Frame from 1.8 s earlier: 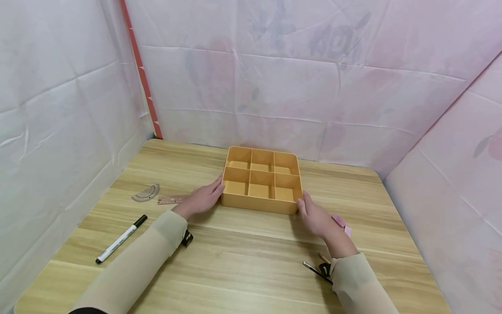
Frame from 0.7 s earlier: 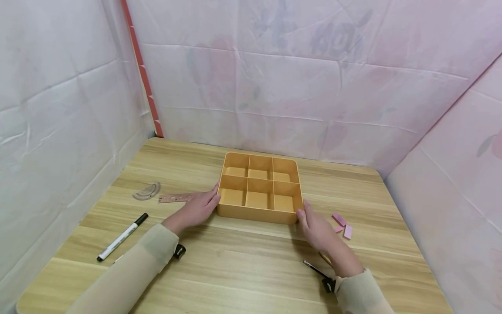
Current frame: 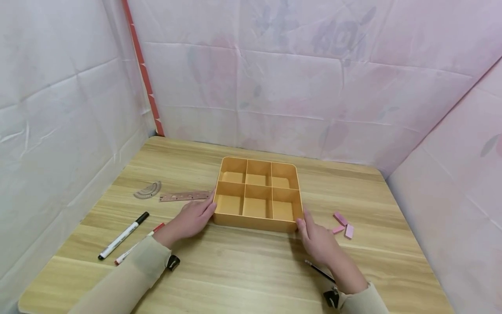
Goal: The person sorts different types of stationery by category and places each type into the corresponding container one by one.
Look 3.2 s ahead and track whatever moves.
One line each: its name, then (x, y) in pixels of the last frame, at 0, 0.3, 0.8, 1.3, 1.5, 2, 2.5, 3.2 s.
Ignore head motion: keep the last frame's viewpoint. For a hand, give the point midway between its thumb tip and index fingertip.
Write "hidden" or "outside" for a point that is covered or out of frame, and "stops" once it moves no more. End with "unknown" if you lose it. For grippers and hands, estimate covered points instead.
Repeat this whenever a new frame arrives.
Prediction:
orange six-compartment organizer tray: (259, 192) (257, 195) (256, 199) (256, 203) stops
right hand: (310, 215) (309, 218) (309, 225) (310, 232) (310, 233) (310, 234) (330, 252) (368, 288)

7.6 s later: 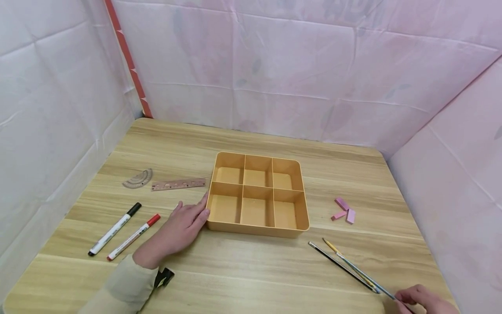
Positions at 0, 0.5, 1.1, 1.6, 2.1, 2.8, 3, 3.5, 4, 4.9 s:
green pencil: (374, 283) (374, 264) (361, 242) (351, 228) (332, 214) (315, 209) (315, 206) (314, 204) (313, 204) (311, 202)
right hand: (409, 306) (407, 287) (392, 261) (385, 245) (364, 225) (345, 219) (345, 218) (341, 215) (343, 212) (341, 210)

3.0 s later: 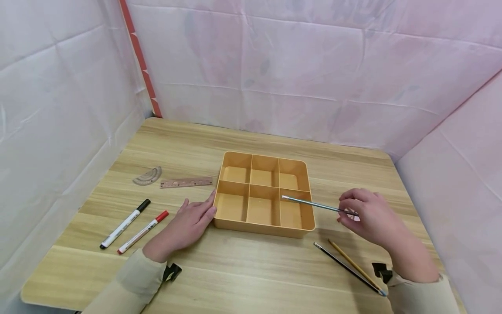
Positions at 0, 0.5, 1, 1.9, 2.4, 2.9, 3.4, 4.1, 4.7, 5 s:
green pencil: (321, 206) (319, 204) (319, 204) (316, 202) (316, 202) (311, 202) (311, 202) (304, 220) stops
right hand: (351, 218) (347, 215) (349, 212) (347, 210) (344, 209) (336, 207) (336, 206) (366, 221) (384, 262) (390, 276)

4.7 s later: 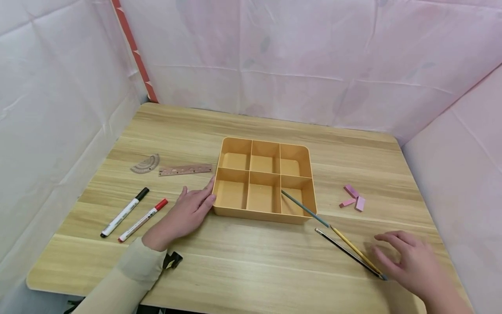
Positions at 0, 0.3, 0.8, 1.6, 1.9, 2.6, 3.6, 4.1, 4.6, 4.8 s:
yellow pencil: (358, 252) (358, 252) (358, 252) (359, 251) (359, 250) (360, 250) (363, 244) (361, 237) (363, 225) (360, 219)
right hand: (385, 249) (391, 262) (394, 278) (397, 283) (399, 285) (400, 285) (405, 274) (406, 267) (411, 254) (408, 245)

